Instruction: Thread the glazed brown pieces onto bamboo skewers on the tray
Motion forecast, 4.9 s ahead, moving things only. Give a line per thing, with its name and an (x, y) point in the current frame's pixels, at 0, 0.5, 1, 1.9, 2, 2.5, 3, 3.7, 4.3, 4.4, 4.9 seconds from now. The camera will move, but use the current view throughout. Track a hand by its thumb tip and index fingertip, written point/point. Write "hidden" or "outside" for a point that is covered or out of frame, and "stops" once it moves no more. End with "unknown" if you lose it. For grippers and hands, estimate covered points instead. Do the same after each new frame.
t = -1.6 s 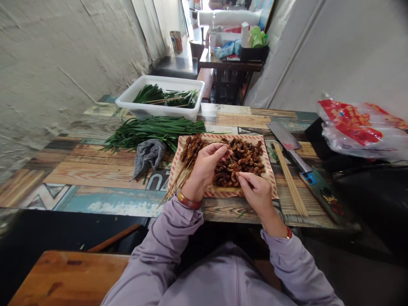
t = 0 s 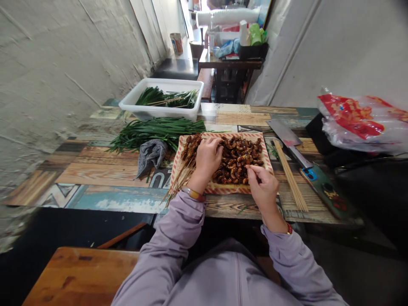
left hand: (222, 147)/(225, 142) (227, 147)/(226, 147) (221, 145)/(222, 145) (220, 152)/(224, 153) (221, 152)/(224, 153) (221, 153)/(220, 154) (219, 155)/(221, 154) (225, 146)/(224, 141) (227, 145)/(227, 142) stops
right hand: (250, 170)/(247, 167) (250, 170)/(245, 168) (251, 169)/(247, 168) (251, 169)/(247, 168) (251, 169)/(247, 168) (252, 169)/(248, 167) (252, 169)/(248, 167) (244, 174)/(239, 172) stops

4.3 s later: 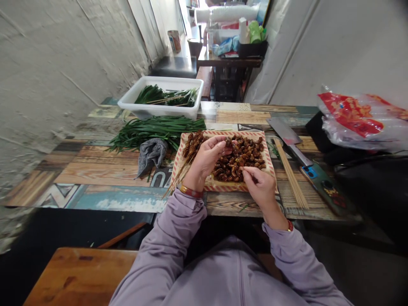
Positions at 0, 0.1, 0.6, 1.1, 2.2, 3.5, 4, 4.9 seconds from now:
glazed brown piece: (228, 143) (228, 144) (228, 145) (223, 143) (215, 141) (217, 141) (220, 143) (224, 143)
left hand: (229, 143)/(228, 141) (229, 143)/(228, 141) (229, 144)/(228, 142) (224, 141)/(221, 141) (215, 139)/(215, 139) (218, 139)/(215, 139) (221, 142)/(219, 141) (224, 140)/(225, 139)

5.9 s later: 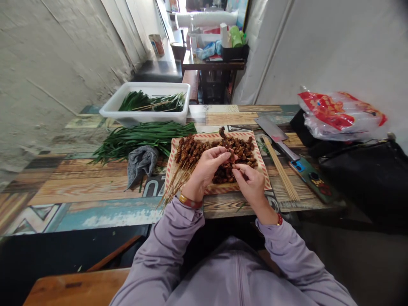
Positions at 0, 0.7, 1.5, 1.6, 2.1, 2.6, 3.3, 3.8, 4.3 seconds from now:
bamboo skewer with glazed pieces: (230, 157) (231, 157) (226, 160) (226, 160) (228, 159) (225, 163) stops
glazed brown piece: (222, 131) (222, 130) (215, 135) (215, 136) (218, 133) (212, 139) (210, 143) (213, 146) (214, 144)
left hand: (232, 154)/(233, 154) (235, 156)/(234, 156) (220, 145)/(223, 146) (220, 146)/(223, 146) (225, 148)/(229, 150) (209, 140)/(216, 139) (208, 142)/(209, 141) (211, 144)/(210, 142) (211, 141)/(215, 143)
right hand: (235, 170)/(232, 167) (237, 169)/(233, 170) (234, 172)/(230, 172) (234, 172)/(230, 173) (235, 171)/(232, 172) (234, 174)/(230, 174) stops

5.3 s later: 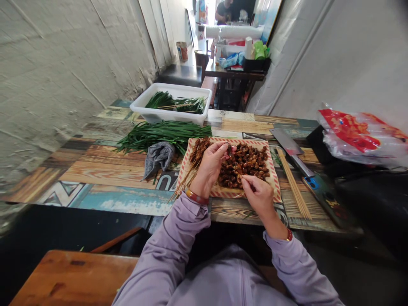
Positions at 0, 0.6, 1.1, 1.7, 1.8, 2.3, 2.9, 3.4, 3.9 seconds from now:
bamboo skewer with glazed pieces: (238, 169) (243, 164) (245, 164) (241, 166) (241, 166) (241, 166) (238, 168) (245, 163) (245, 163)
glazed brown piece: (229, 150) (238, 142) (239, 141) (235, 143) (234, 143) (234, 144) (229, 147) (239, 141) (239, 140)
left hand: (229, 144)/(229, 146) (226, 142)/(229, 142) (235, 148)/(235, 144) (242, 154)/(235, 145) (242, 154)/(236, 144) (238, 150)/(236, 143) (231, 147)/(224, 139) (241, 152)/(234, 142) (252, 164)/(244, 147)

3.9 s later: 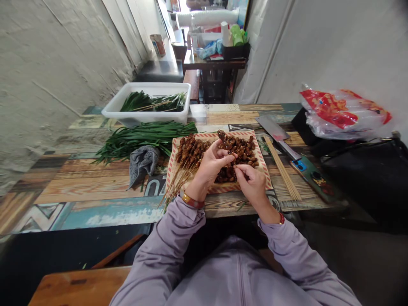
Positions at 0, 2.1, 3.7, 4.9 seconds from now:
bamboo skewer with glazed pieces: (231, 157) (164, 177) hidden hidden
glazed brown piece: (221, 134) (167, 156) hidden hidden
left hand: (236, 158)/(228, 141) (155, 208)/(154, 183) (220, 199)/(213, 183) (264, 214)/(258, 196)
right hand: (237, 169)/(233, 169) (155, 190)/(171, 186) unknown

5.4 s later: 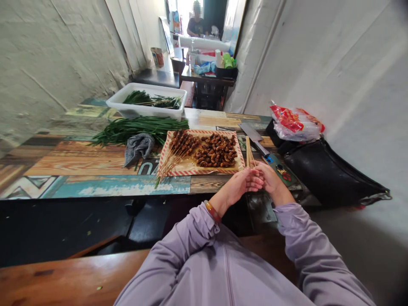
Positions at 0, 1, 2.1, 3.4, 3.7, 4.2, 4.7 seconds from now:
bare bamboo skewer: (252, 162) hidden (234, 162) (238, 161) (236, 161) (234, 165) (234, 164)
glazed brown piece: hidden hidden hidden (207, 138) (217, 136) (219, 141) (220, 139)
left hand: (249, 167)/(260, 176) (239, 160)/(251, 168) (205, 138)/(204, 137) (207, 140)/(209, 139) (217, 138)/(217, 137) (221, 142)/(221, 141) (221, 140)/(222, 136)

